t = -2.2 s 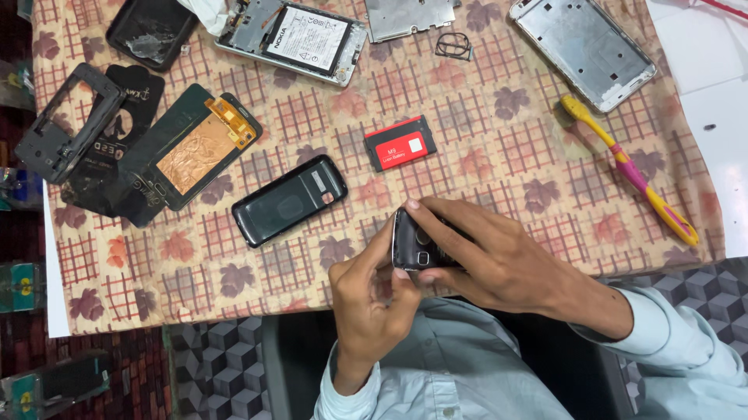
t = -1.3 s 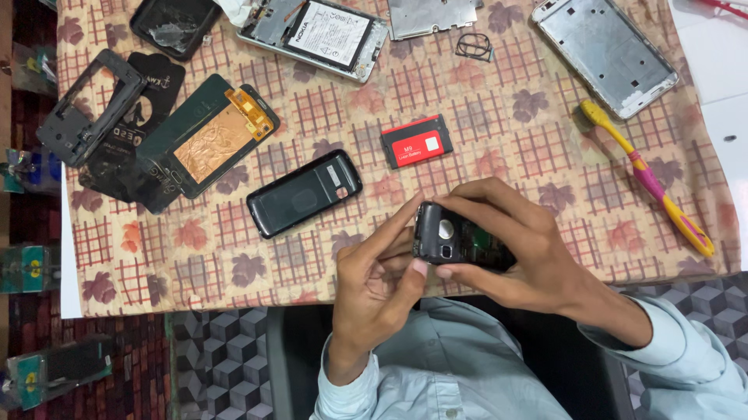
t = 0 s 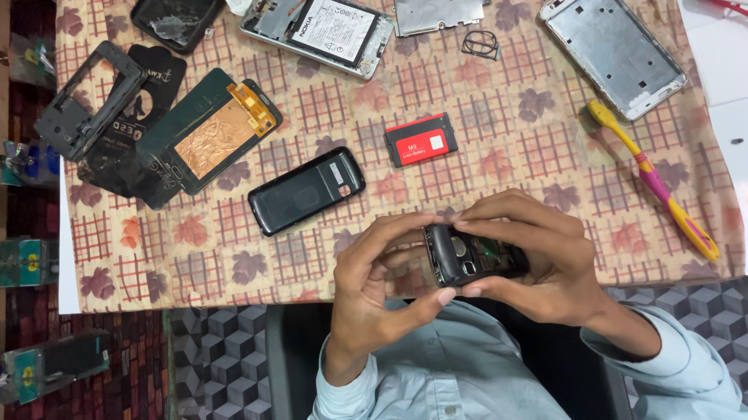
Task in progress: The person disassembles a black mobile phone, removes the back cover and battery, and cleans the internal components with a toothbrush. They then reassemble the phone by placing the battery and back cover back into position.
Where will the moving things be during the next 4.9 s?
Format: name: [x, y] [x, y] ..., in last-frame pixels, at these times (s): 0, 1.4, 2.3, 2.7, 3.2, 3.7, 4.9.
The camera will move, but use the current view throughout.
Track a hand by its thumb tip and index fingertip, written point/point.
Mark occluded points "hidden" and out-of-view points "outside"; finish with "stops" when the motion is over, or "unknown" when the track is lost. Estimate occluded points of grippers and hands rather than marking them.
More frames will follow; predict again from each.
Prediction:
phone body with green circuit board: [477, 257] [472, 259] [490, 249] [487, 250] [493, 226] [482, 203] [474, 215]
black inner phone frame: [473, 257] [467, 259] [487, 249] [486, 250] [493, 227] [485, 203] [473, 215]
left hand: [449, 293]/[431, 217] [441, 300]/[430, 229] [438, 281]/[440, 209] [469, 289]/[462, 217] [497, 272]/[466, 207] [515, 254]/[459, 144] [425, 218]/[431, 170]
right hand: [465, 292]/[462, 225] [465, 293]/[466, 235] [511, 286]/[516, 216] [510, 282]/[512, 211] [501, 257]/[522, 143] [504, 226]/[490, 178] [457, 275]/[468, 169]

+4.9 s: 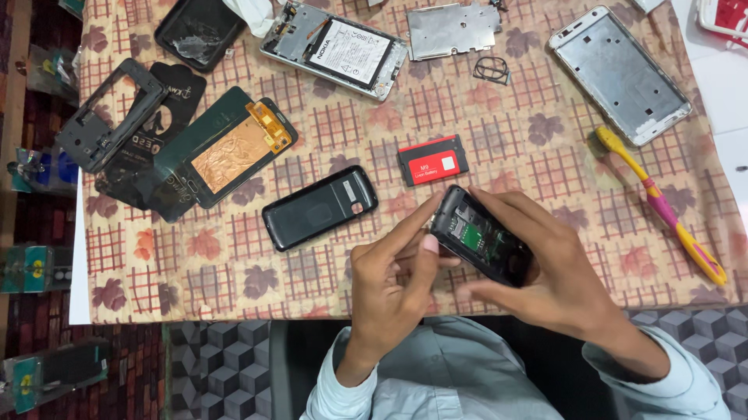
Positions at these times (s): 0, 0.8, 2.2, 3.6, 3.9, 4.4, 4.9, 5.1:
phone body with green circuit board: [480, 237] [477, 245] [462, 231] [426, 244] [430, 244] [425, 248] stops
black inner phone frame: [480, 237] [478, 244] [486, 243] [547, 205] [547, 198] stops
small black speaker module: hidden hidden hidden [468, 245] [468, 245] [468, 243] [471, 227] [486, 223]
left hand: [434, 238]/[440, 193] [428, 255]/[435, 206] [428, 231]/[433, 193] [393, 262]/[379, 224] [396, 265]/[379, 227] [407, 272]/[383, 230] stops
right hand: [464, 295]/[475, 193] [471, 283]/[475, 207] [476, 278]/[486, 212] [551, 209]/[556, 165] [480, 275]/[482, 224] [471, 271]/[470, 228] [481, 236]/[479, 220] [500, 228]/[498, 208]

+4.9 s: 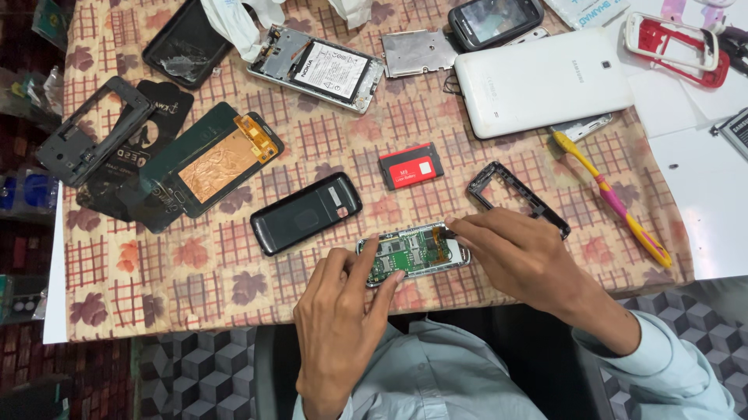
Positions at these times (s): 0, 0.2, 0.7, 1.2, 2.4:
phone body with green circuit board: [410, 254] [410, 254] [415, 258] [417, 273] [450, 320]
small black speaker module: [451, 233] [465, 228] [466, 161] stops
left hand: [395, 277]/[372, 239] [398, 282]/[373, 240] [401, 282]/[375, 245] [378, 293]/[378, 277] [466, 321]/[464, 288]
right hand: [461, 241]/[458, 226] [477, 232]/[474, 214] [481, 181]/[476, 164] [499, 236]/[499, 207] [504, 311]/[499, 306]

